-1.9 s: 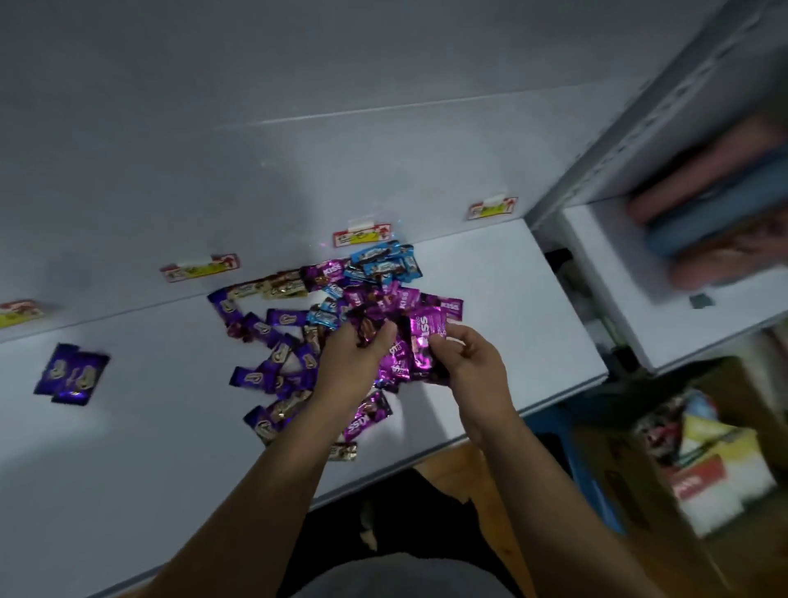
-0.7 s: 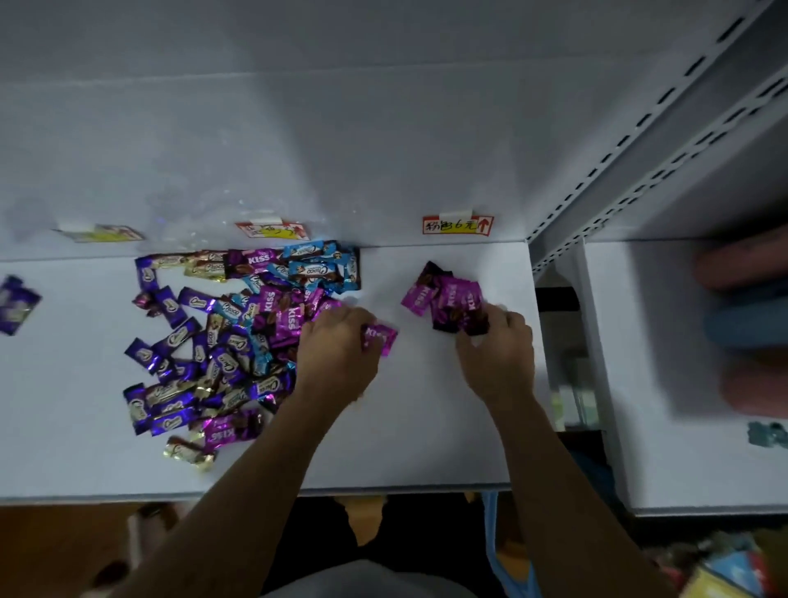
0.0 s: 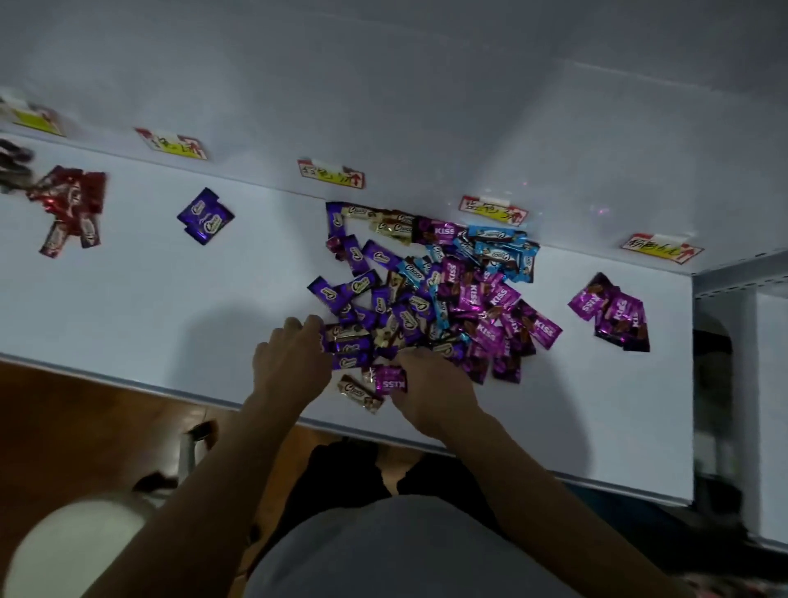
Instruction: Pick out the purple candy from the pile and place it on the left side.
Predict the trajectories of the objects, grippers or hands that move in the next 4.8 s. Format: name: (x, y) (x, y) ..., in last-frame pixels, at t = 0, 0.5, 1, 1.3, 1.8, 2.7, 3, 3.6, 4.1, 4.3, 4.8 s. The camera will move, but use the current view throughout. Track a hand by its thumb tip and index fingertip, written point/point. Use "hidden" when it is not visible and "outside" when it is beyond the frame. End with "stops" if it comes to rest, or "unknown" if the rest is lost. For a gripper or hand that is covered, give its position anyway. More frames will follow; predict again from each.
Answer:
handful of purple candies: hidden (315, 352) (332, 306) (318, 309) (339, 311) (327, 308) (327, 309) (274, 319) (222, 308) (174, 293) (206, 229)
handful of purple candies: hidden (346, 358) (362, 324) (350, 324) (372, 309) (345, 307) (377, 300) (396, 328) (300, 325) (257, 310) (230, 235)
left hand: (331, 347)/(319, 323) (305, 347)/(298, 325) (319, 305)/(331, 282) (305, 304)/(309, 290) (329, 307)/(343, 290) (301, 322)/(307, 301) (300, 319)/(309, 296) (277, 329)/(272, 323) (206, 306)/(202, 294) (141, 285)/(147, 268) (176, 233)/(181, 205)
right hand: (388, 380)/(393, 359) (338, 359)/(347, 327) (353, 323)/(363, 313) (347, 323)/(352, 301) (364, 318)/(374, 299) (332, 311)/(333, 294) (349, 300)/(365, 290) (374, 329)/(378, 337) (265, 323)/(270, 322) (216, 302)/(224, 293) (178, 236)/(198, 216)

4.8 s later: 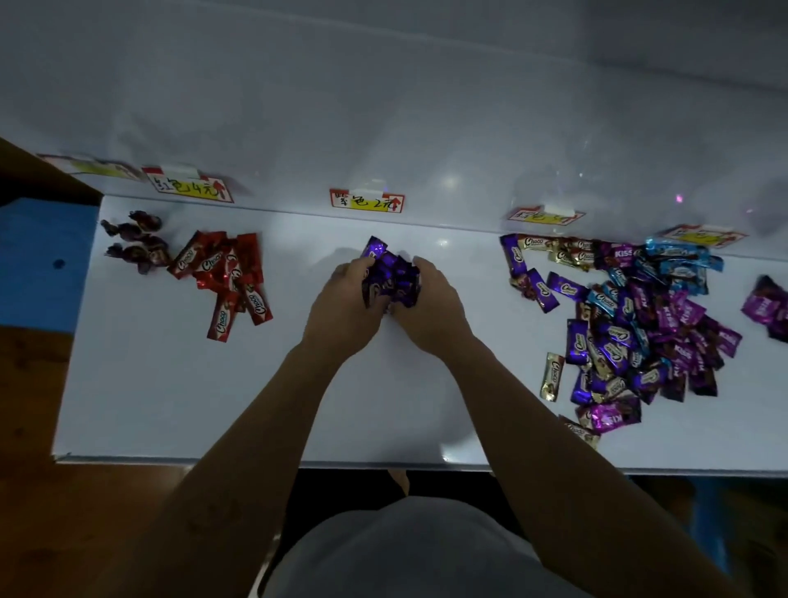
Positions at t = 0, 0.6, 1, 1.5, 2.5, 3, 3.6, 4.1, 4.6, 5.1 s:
handful of purple candies: (378, 279) (358, 279) (358, 279) (358, 279) hidden hidden hidden hidden hidden hidden
handful of purple candies: (403, 281) (384, 288) (384, 288) (384, 288) hidden hidden hidden hidden hidden hidden
small bunch of purple candies: hidden hidden hidden (632, 345) (592, 331) (609, 350) (600, 378) (598, 387) (570, 390) (522, 399)
small bunch of purple candies: hidden hidden hidden hidden (614, 329) (645, 318) (626, 292) (622, 283) (601, 324) (596, 336)
left hand: (384, 296)/(374, 262) (510, 341)/(499, 306) (622, 406)/(600, 372) (595, 382)/(621, 342) (580, 338)/(560, 320) (591, 350)/(580, 341) (589, 389)/(575, 366) (581, 382)/(583, 389) (568, 372)/(557, 345) (518, 380)/(517, 355)
right hand: (392, 301)/(401, 273) (530, 364)/(553, 315) (655, 420)/(668, 382) (650, 403)/(650, 372) (616, 344)/(612, 311) (652, 317)/(642, 308) (631, 311)/(626, 294) (619, 284)/(617, 274) (598, 329)/(592, 317) (585, 341)/(587, 313)

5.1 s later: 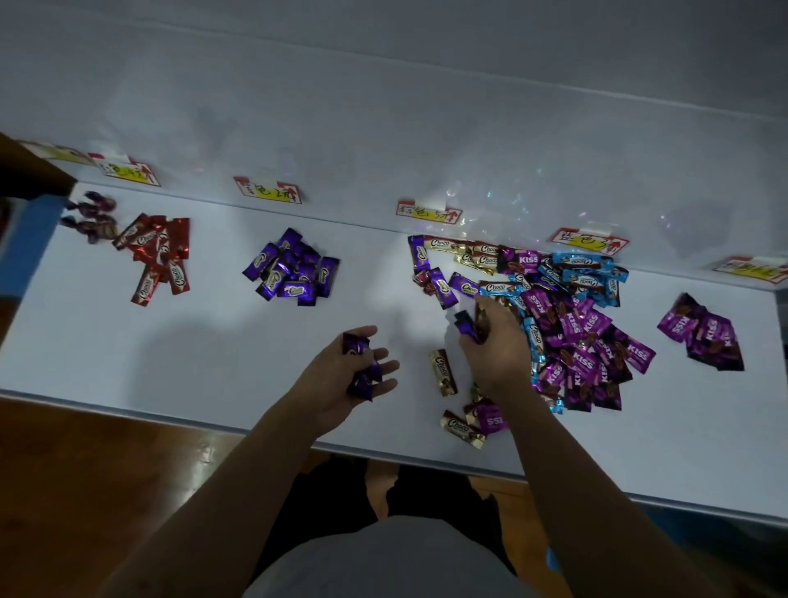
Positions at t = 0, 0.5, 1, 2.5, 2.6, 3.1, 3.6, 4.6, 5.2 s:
small bunch of purple candies: (361, 366) (262, 317) (264, 286) (299, 308) (299, 308) (299, 308) hidden hidden hidden
small bunch of purple candies: (468, 325) (325, 335) (301, 288) (330, 307) (330, 307) (330, 307) hidden hidden hidden
few purple candies: hidden hidden hidden hidden hidden hidden (426, 338) (409, 249) (402, 264)
left hand: (373, 355)/(380, 333) (262, 327)/(269, 312) (270, 305)/(271, 272) (472, 385)/(465, 354) (481, 378)/(466, 355) (472, 377)/(464, 367) (457, 331)/(428, 336) (425, 252)/(400, 259) (413, 269)/(402, 273)
right hand: (460, 331)/(466, 306) (324, 337)/(327, 329) (291, 296)/(308, 270) (537, 401)/(549, 370) (534, 391)/(545, 361) (514, 393)/(513, 371) (460, 309)/(458, 277) (468, 303)/(464, 292) (462, 289)/(462, 287)

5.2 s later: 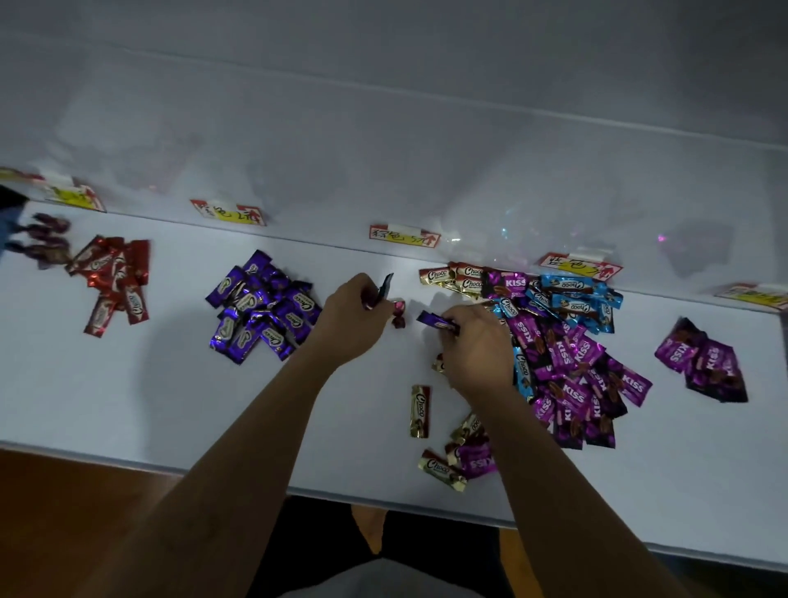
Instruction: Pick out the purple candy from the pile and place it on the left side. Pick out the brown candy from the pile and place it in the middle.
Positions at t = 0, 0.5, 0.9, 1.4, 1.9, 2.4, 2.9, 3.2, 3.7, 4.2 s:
few purple candies: (379, 291) (242, 343) (212, 330) (238, 313) (196, 345) stops
purple candy bar: (437, 322) (335, 318) (259, 349) (255, 335) hidden hidden hidden hidden hidden hidden
small dark red wrapped candy: (398, 313) (398, 313) (398, 313) (398, 313) (398, 313) (391, 307) (471, 340) (479, 345) stops
bunch of brown and gold candies: hidden hidden hidden (449, 372) (449, 372) (449, 372) (479, 392) (485, 403) (465, 377) (436, 384)
left hand: (387, 302)/(375, 307) (217, 334)/(235, 350) (186, 334)/(192, 322) (217, 348)/(226, 308) (320, 363)/(335, 322) (422, 351)/(414, 307) (483, 381)/(481, 346) (477, 404)/(488, 371) (461, 384)/(461, 377) (435, 386)/(438, 383)
right hand: (443, 321)/(444, 317) (330, 326)/(331, 317) (241, 346)/(255, 341) (224, 346)/(257, 317) (356, 404)/(393, 371) (500, 421)/(522, 390) (526, 420)/(544, 380) (522, 415)/(528, 388) (499, 399)/(502, 370) (507, 411)/(512, 379)

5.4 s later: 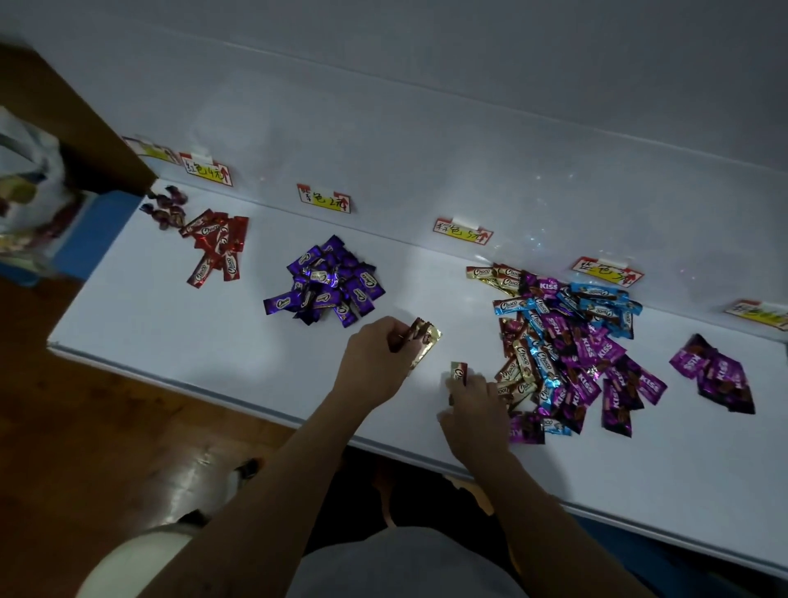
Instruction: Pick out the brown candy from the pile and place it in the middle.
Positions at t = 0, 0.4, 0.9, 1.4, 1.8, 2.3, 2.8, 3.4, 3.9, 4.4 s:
bunch of brown and gold candies: (419, 338) (419, 346) (453, 363) (457, 378) (464, 425) (456, 409) (433, 381) (431, 382) (414, 367) (418, 368)
bunch of brown and gold candies: (459, 374) (465, 384) (482, 398) (481, 391) (498, 392) (528, 404) (515, 397) (470, 399) (438, 381) (437, 382)
left hand: (415, 338)/(411, 338) (414, 344)/(409, 349) (449, 362)/(449, 362) (453, 374)/(453, 374) (458, 416)/(464, 414) (446, 418)/(452, 409) (430, 389)/(426, 380) (422, 382)/(420, 377) (407, 361)/(409, 362) (417, 359)/(422, 364)
right hand: (449, 423)/(452, 388) (458, 386)/(462, 385) (496, 404)/(489, 395) (488, 392)/(493, 368) (500, 398)/(512, 376) (529, 412)/(538, 392) (508, 399)/(512, 394) (462, 395)/(468, 395) (429, 376)/(432, 375) (431, 374)/(434, 374)

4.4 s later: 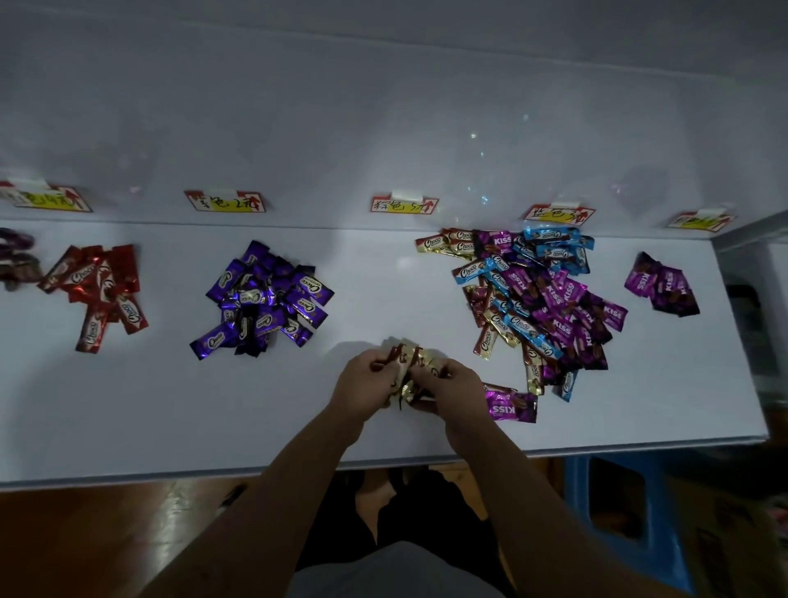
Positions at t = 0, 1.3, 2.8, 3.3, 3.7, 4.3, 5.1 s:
bunch of brown and gold candies: (396, 367) (427, 332) (382, 267) stops
bunch of brown and gold candies: (420, 375) (440, 332) (406, 264) stops
brown and gold candy bars: hidden hidden hidden (478, 366) (482, 368) (502, 357) (492, 373)
brown and gold candy bar: (533, 370) (533, 370) (533, 370) (534, 360) (535, 351) (535, 359) (512, 350)
left hand: (393, 360)/(400, 363) (438, 335)/(443, 339) (444, 359)/(456, 317) (462, 391)/(474, 347) (479, 369)/(478, 353) (492, 369)/(508, 328) (482, 376)/(482, 357)
right hand: (413, 371)/(415, 369) (444, 327)/(441, 327) (458, 352)/(448, 350) (505, 363)/(494, 331) (539, 364)/(539, 337) (572, 330)/(564, 329) (526, 361)/(517, 341)

